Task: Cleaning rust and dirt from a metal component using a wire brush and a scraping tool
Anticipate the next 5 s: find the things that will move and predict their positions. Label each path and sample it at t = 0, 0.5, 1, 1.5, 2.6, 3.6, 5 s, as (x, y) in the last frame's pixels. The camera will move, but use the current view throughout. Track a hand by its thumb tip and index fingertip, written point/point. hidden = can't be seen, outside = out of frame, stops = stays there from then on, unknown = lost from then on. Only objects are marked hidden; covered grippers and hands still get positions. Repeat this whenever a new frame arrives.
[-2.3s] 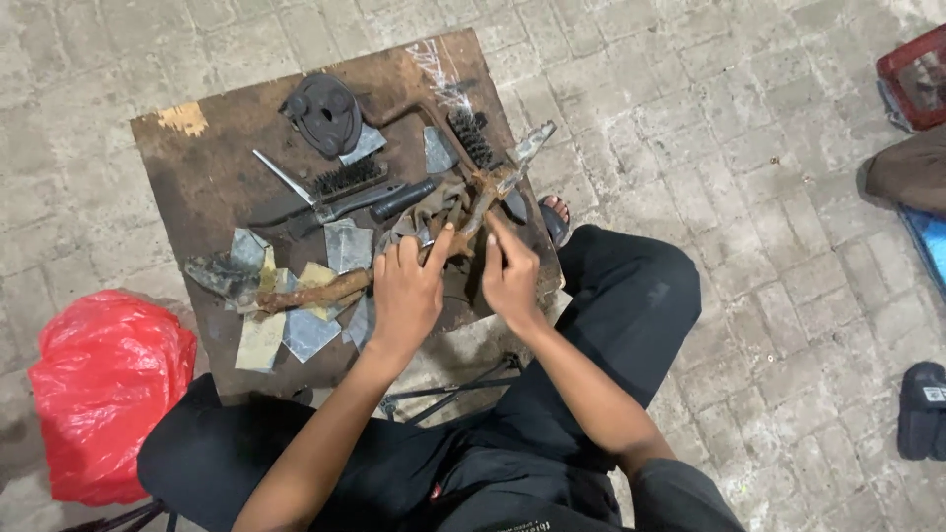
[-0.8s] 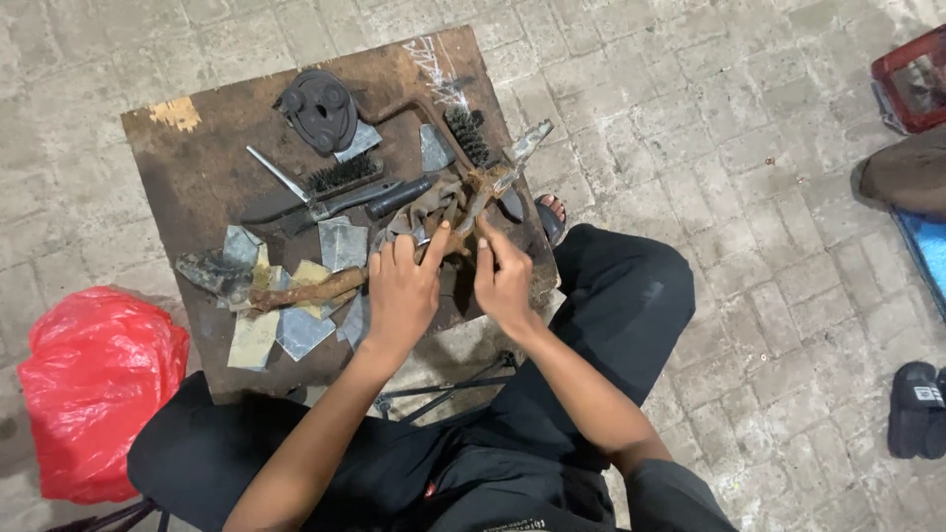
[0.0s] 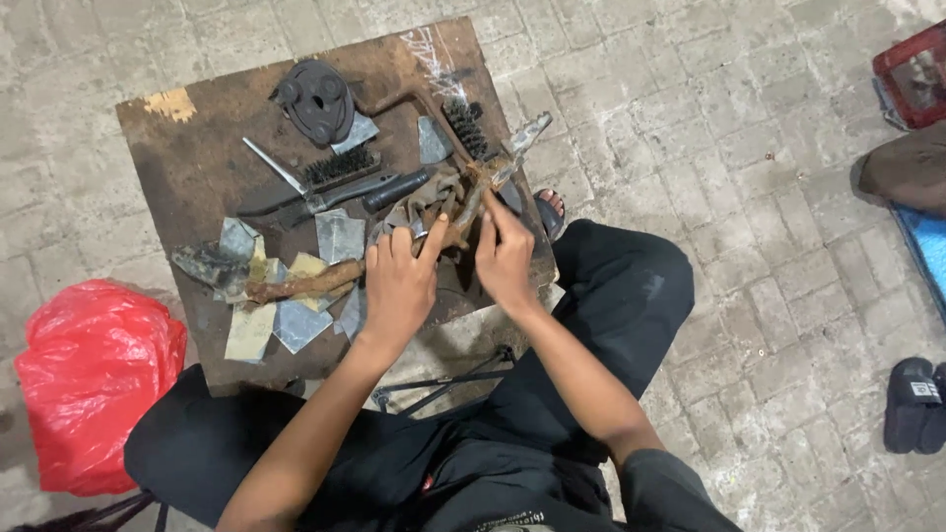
small brown sandpaper piece: hidden hidden hidden hidden hidden (495, 222) (484, 298)
right hand: (489, 212)/(485, 185) (482, 225)/(479, 196) (486, 218)/(485, 188) (483, 217)/(484, 187) (484, 222)/(480, 194) (511, 228)/(496, 213) (497, 308)/(486, 307)

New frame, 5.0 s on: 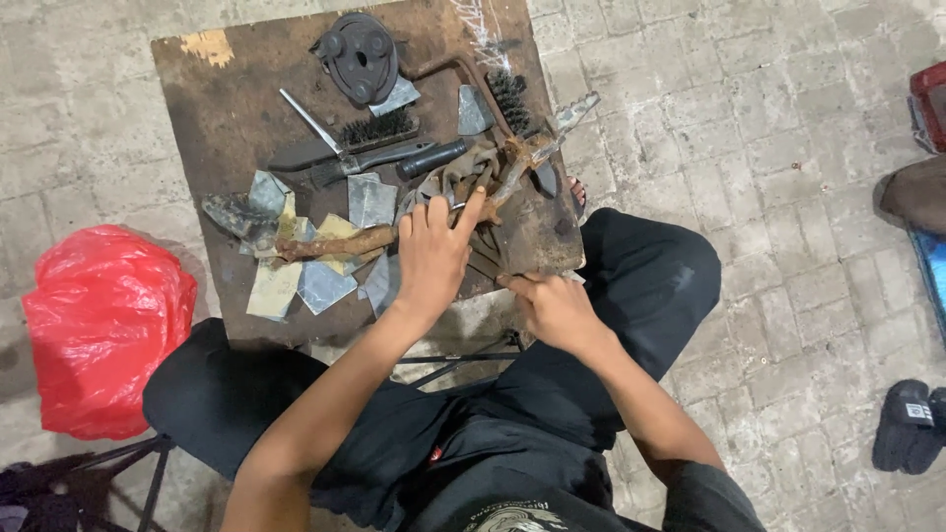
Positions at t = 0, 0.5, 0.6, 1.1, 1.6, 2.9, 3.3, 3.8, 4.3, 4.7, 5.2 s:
rusty metal footpeg bar: (458, 220) (459, 221) (457, 222) (458, 217) (460, 219) (459, 215) (461, 214) (461, 212) (461, 216) (455, 211) (451, 196)
small brown sandpaper piece: (506, 279) (495, 254) (485, 249) (478, 268) (534, 225) (512, 189) (497, 204) (502, 198) (515, 178) (520, 166) (539, 150)
left hand: (462, 244)/(482, 186) (458, 237)/(485, 187) (455, 236)/(484, 188) (447, 233)/(484, 183) (438, 235)/(486, 185) (472, 228)/(482, 185) (472, 232)/(471, 179) (471, 235)/(467, 181) (463, 229)/(472, 188) (460, 223)/(465, 182) (466, 212)/(466, 168)
right hand: (519, 290)/(506, 289) (507, 259)/(492, 250) (492, 258)/(483, 251) (491, 284)/(477, 262) (544, 237)/(523, 229) (519, 210)/(511, 183) (508, 223)/(494, 202) (516, 213)/(498, 193) (522, 200)/(513, 172) (524, 191)/(518, 162) (542, 180)/(539, 141)

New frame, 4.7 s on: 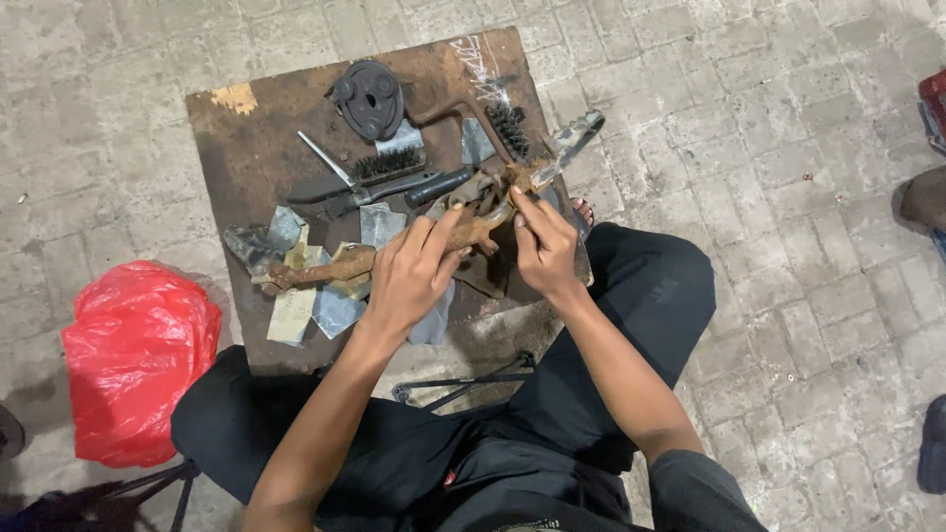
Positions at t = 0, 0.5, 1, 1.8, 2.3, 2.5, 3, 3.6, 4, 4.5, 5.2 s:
rusty metal footpeg bar: (454, 236) (446, 222) (413, 175) (411, 172) (411, 182) stops
small brown sandpaper piece: (514, 191) (528, 174) (490, 123) (478, 118) (462, 145) (474, 136) (457, 164) (469, 141) (478, 130) (463, 149) (469, 144)
left hand: (460, 247)/(461, 208) (461, 237)/(458, 196) (423, 194)/(409, 144) (417, 198)/(400, 140) (415, 203)/(403, 146) stops
right hand: (521, 215)/(512, 187) (533, 202)/(527, 166) (531, 147)/(488, 114) (503, 156)/(473, 112) (484, 179)/(455, 145) (497, 167)/(467, 129) (486, 189)/(458, 163) (500, 171)/(470, 131) (507, 160)/(472, 122) (501, 176)/(460, 137) (505, 174)/(467, 137)

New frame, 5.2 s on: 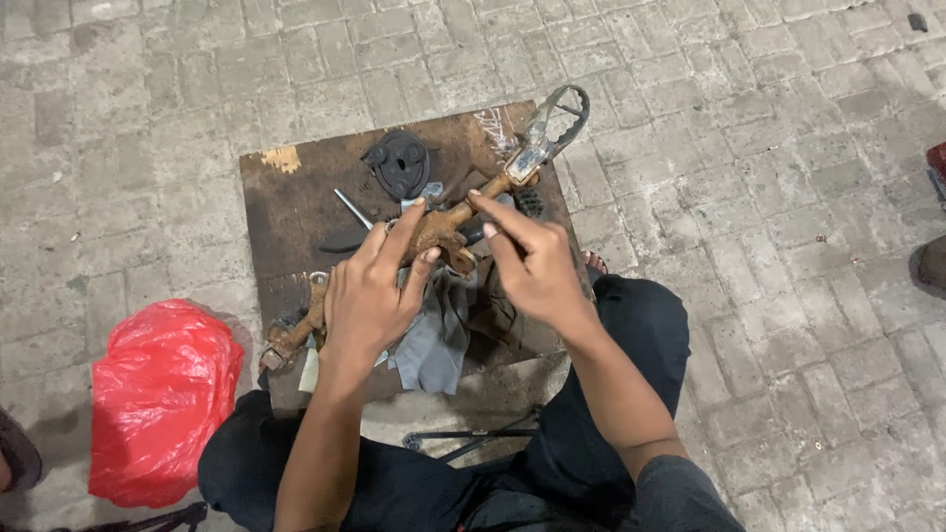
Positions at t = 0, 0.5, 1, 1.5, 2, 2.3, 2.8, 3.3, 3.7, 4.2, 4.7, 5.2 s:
rusty metal footpeg bar: (429, 232) (432, 233) (435, 234) (435, 238) (438, 239) (438, 238) (432, 231) (437, 213) (437, 213) (433, 223) stops
small brown sandpaper piece: (475, 198) (485, 192) (477, 202) (469, 208) (465, 212) (481, 208) (481, 196) (491, 178) (499, 173) (481, 190) (511, 173) (495, 191)
left hand: (432, 248)/(424, 203) (434, 250)/(428, 204) (438, 252)/(431, 203) (442, 256)/(436, 208) (443, 258)/(436, 209) (442, 257)/(435, 211) (437, 248)/(425, 197) (442, 227)/(429, 175) (437, 236)/(418, 180) (438, 247)/(419, 188) stops
right hand: (505, 224)/(473, 192) (498, 209)/(476, 190) (496, 215)/(473, 200) (485, 218)/(463, 209) (483, 223)/(458, 214) (496, 217)/(476, 212) (504, 207)/(478, 198) (510, 194)/(488, 173) (516, 191)/(494, 169) (508, 218)/(476, 189) (532, 197)/(505, 164) (522, 219)/(489, 179)

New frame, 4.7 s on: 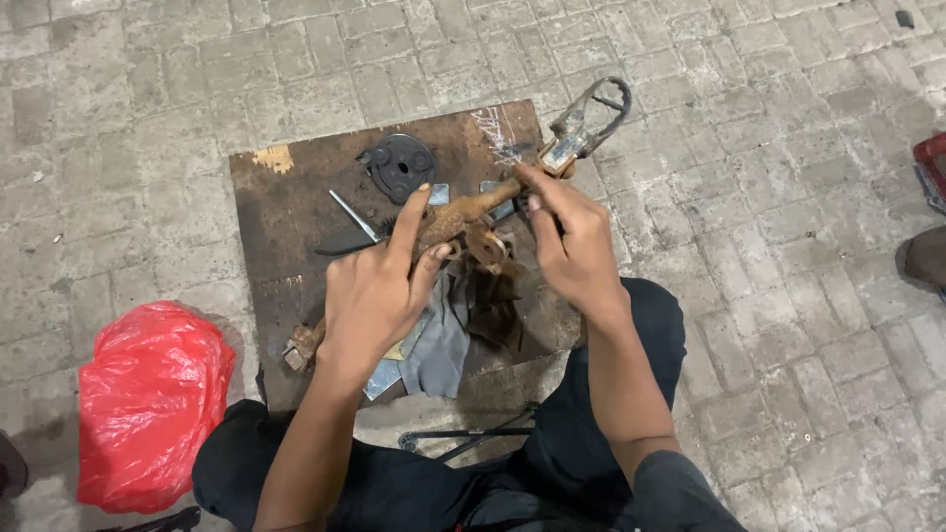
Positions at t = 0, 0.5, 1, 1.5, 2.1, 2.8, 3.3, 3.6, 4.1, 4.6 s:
small brown sandpaper piece: (520, 173) (504, 191) (512, 186) (511, 185) (503, 195) (510, 186) (488, 208) (512, 187) (488, 203) (525, 174)
right hand: (541, 198)/(514, 164) (530, 219)/(498, 179) (531, 223)/(504, 180) (537, 215)/(505, 181) (531, 223)/(496, 190) (536, 214)/(501, 184) (516, 235)/(482, 204) (531, 218)/(497, 181) (515, 231)/(485, 197) (534, 207)/(518, 167)

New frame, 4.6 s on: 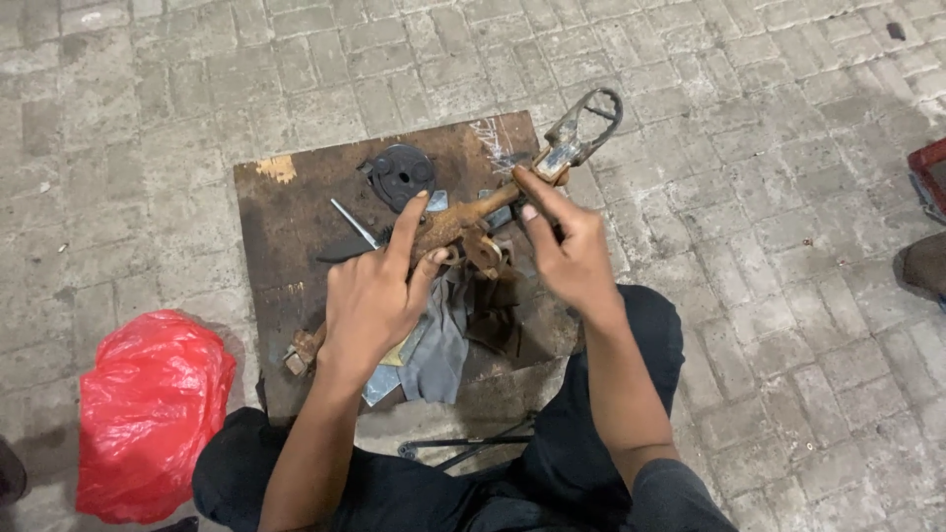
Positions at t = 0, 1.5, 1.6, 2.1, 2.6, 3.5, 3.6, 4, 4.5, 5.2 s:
small brown sandpaper piece: (520, 176) (486, 203) (507, 182) (511, 182) (485, 198) (510, 184) (485, 200) (482, 206) (500, 184) (477, 210)
right hand: (530, 208)/(513, 170) (517, 233)/(482, 204) (533, 211)/(502, 180) (531, 217)/(503, 181) (507, 230)/(487, 196) (521, 215)/(498, 179) (511, 230)/(480, 194) (507, 232)/(478, 201) (523, 216)/(494, 180) (509, 241)/(477, 206)

